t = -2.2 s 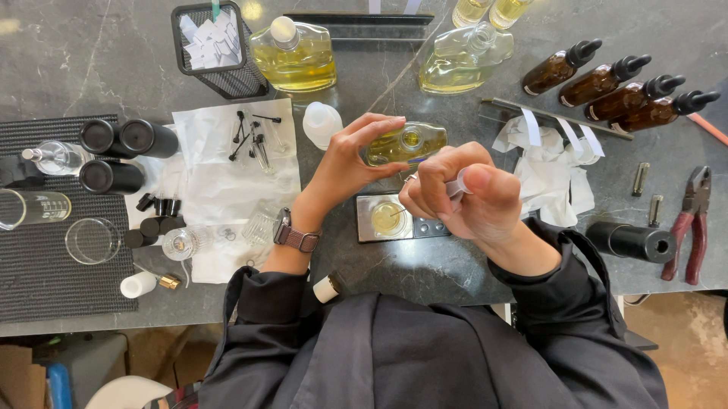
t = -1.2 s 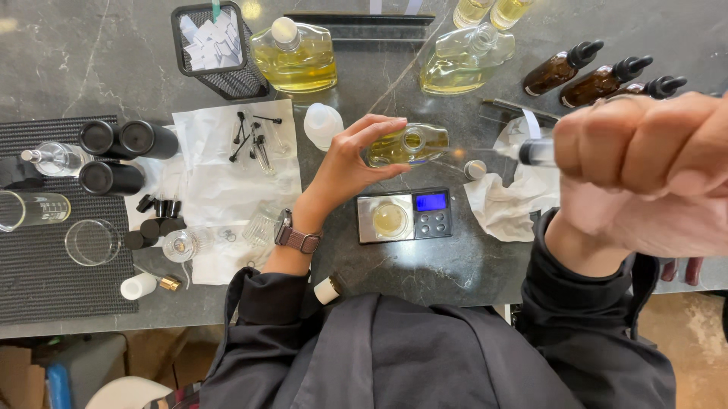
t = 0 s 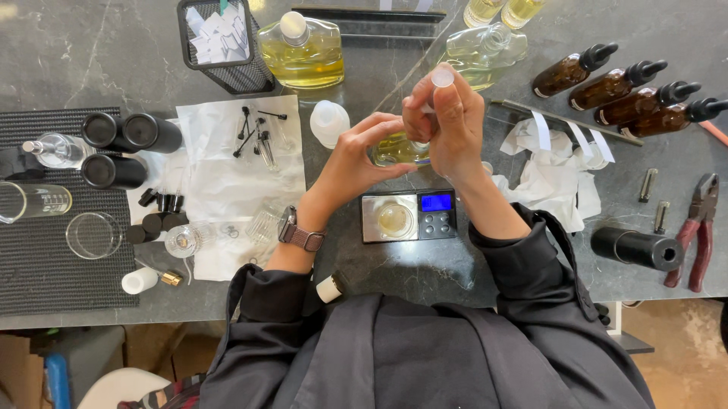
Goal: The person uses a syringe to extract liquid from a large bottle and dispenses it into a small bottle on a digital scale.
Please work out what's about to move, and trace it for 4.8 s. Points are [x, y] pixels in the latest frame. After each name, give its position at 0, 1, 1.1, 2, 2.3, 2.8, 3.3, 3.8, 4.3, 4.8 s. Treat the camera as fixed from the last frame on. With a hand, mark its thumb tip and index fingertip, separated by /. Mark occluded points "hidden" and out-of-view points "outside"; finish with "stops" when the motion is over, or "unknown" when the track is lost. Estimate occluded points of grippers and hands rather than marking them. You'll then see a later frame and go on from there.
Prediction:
clear plastic syringe: [437, 97] [624, 254] [558, 210] [454, 212] [450, 210] [450, 210] [450, 212] [451, 214] [454, 218] [454, 225]
large glass bottle of yellow liquid: [396, 149] [413, 145] stops
right hand: [446, 89]/[416, 106] outside/[618, 255] [651, 223]/[530, 246] [475, 205]/[438, 243] [461, 204]/[436, 243] [458, 201]/[439, 241] [460, 203]/[440, 242] [457, 206]/[442, 245] [459, 209]/[445, 246] [457, 214]/[446, 253]

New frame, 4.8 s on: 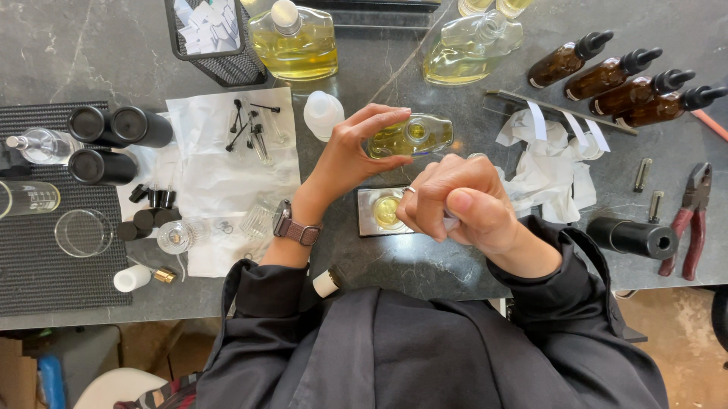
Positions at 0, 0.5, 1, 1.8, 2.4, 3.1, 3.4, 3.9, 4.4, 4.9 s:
clear plastic syringe: [449, 214] [529, 157] [459, 90] [511, 102] [478, 214] [530, 154] [516, 115] [511, 134] [449, 186] [511, 171]
right hand: [451, 202]/[441, 243] [545, 182]/[632, 172] [469, 96]/[446, 90] [605, 109]/[490, 108] [517, 193]/[460, 229] outside/[648, 186] [713, 127]/[613, 132] [695, 144]/[613, 156] [479, 171]/[441, 214] [597, 139]/[535, 192]

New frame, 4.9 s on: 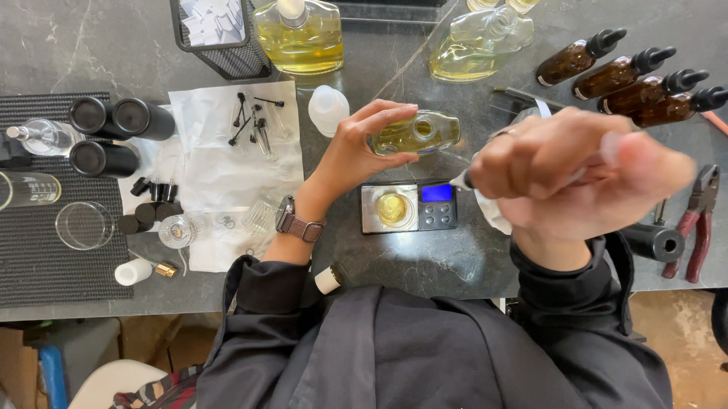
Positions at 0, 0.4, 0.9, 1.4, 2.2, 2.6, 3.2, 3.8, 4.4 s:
clear plastic syringe: [535, 170] [545, 117] [537, 110] [528, 119] [485, 266] [495, 255] stops
large glass bottle of yellow liquid: [414, 134] [414, 133] [414, 134] [415, 134] [401, 84] [401, 74] [398, 76] [399, 85] [392, 87]
white screw cap: [482, 161] [482, 161] [482, 161] [482, 161] [482, 161] [482, 141] [461, 104] [427, 42] hidden
left hand: [417, 157]/[417, 111] [417, 156]/[416, 111] [417, 157]/[416, 111] [415, 161]/[418, 111] [389, 106]/[394, 54] [395, 96]/[393, 47] [392, 99]/[393, 48] [395, 108]/[396, 59] [397, 109]/[390, 68]
right hand: [618, 139]/[550, 192] outside/[637, 132] [711, 70]/[617, 106] [713, 86]/[622, 120] [494, 254]/[470, 233] [481, 152]/[482, 137] [654, 313]/[616, 292] [428, 63]/[429, 24] [423, 72]/[395, 73]

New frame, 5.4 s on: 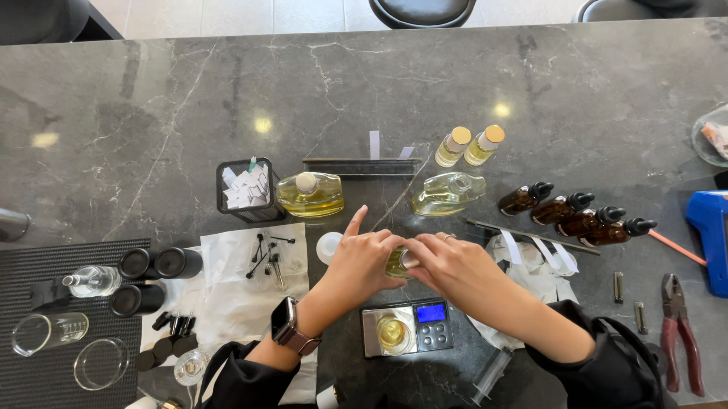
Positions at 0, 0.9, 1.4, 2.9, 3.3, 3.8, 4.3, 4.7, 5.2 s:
large glass bottle of yellow liquid: [396, 260] [393, 253] [394, 256] [372, 195] stops
white screw cap: [409, 259] [407, 254] [408, 254] hidden [375, 179] stops
large glass bottle of pale liquid: [447, 194] [447, 194] [447, 194] [447, 194] [447, 194] [447, 194] [446, 193] [431, 226] [432, 240]
black screw cap: [346, 291] [346, 291] [346, 291] [346, 291] [374, 280] [413, 266] [433, 255] [452, 244] [482, 228]
left hand: [399, 285]/[400, 246] [399, 277]/[399, 242] [401, 281]/[400, 242] [336, 275]/[330, 247] [368, 276]/[367, 250] [387, 261]/[394, 236] [436, 212]/[447, 168] [414, 252]/[424, 211] [423, 262]/[432, 219]
right hand: [411, 270]/[409, 249] [399, 267]/[418, 253] [402, 268]/[427, 259] [358, 195]/[372, 176] [362, 288]/[359, 297] [420, 279]/[407, 261] outside [505, 379]/[517, 350] [476, 235]/[473, 209]

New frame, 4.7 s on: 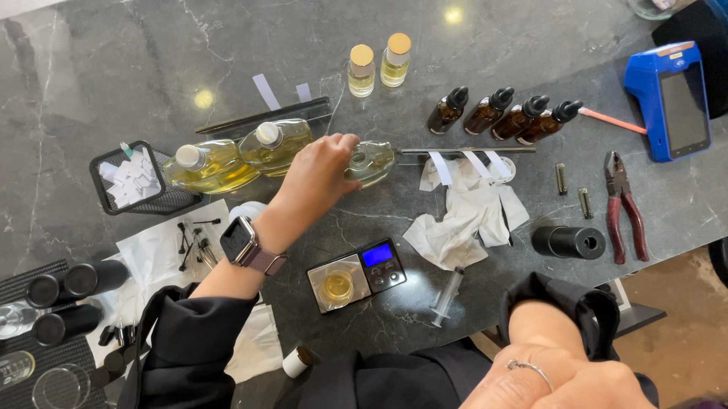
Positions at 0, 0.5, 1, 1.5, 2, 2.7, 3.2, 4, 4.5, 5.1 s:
large glass bottle of pale liquid: [364, 162] [364, 178] [357, 179] [359, 181] [350, 182] [349, 184] [358, 187] [367, 185] [358, 192] [361, 192]
black screw cap: [358, 187] [376, 162] [362, 175] [352, 183] [350, 179] [352, 183] [353, 185] [355, 182] [359, 188] [362, 188]
left hand: [353, 193]/[351, 148] [361, 203]/[358, 155] [366, 196]/[358, 155] [365, 196]/[357, 155] [366, 194]/[358, 165] [362, 198]/[354, 173] [368, 200]/[360, 163] [372, 200]/[368, 157] [367, 211]/[364, 170] [366, 205]/[357, 170]
right hand: [375, 324]/[384, 289] [381, 164]/[367, 135] [390, 172]/[360, 180] [371, 179]/[366, 179] [366, 190]/[366, 170] [361, 172]/[368, 168] [374, 183]/[366, 176] [378, 194]/[399, 176] [356, 202]/[381, 179] [378, 196]/[360, 162]

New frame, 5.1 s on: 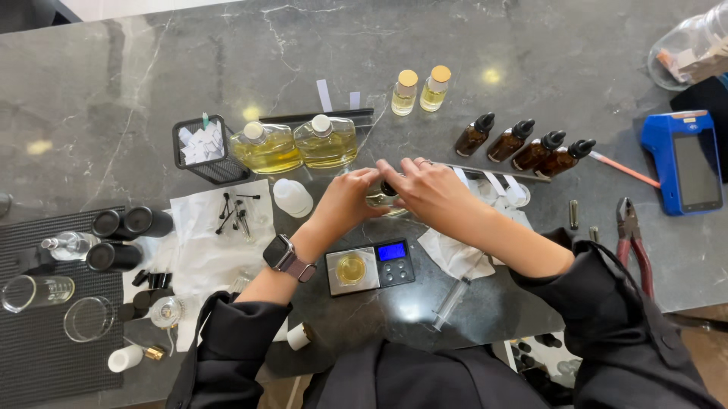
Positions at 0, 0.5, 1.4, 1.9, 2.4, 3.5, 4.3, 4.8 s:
large glass bottle of pale liquid: [384, 199] [382, 198] [390, 131] stops
black screw cap: [388, 187] [392, 156] [399, 106] [396, 115] [390, 119] stops
left hand: [387, 212]/[384, 179] [389, 206]/[383, 177] [188, 304]/[189, 289] [185, 304]/[188, 285] outside [270, 318]/[254, 302] [297, 302]/[277, 278] [272, 321]/[250, 305]
right hand: [399, 203]/[389, 170] [387, 190]/[390, 181] [405, 114]/[402, 96] [393, 123]/[402, 93] [313, 136]/[307, 110] [432, 243]/[440, 216] [446, 257]/[443, 245] [304, 225]/[294, 175]

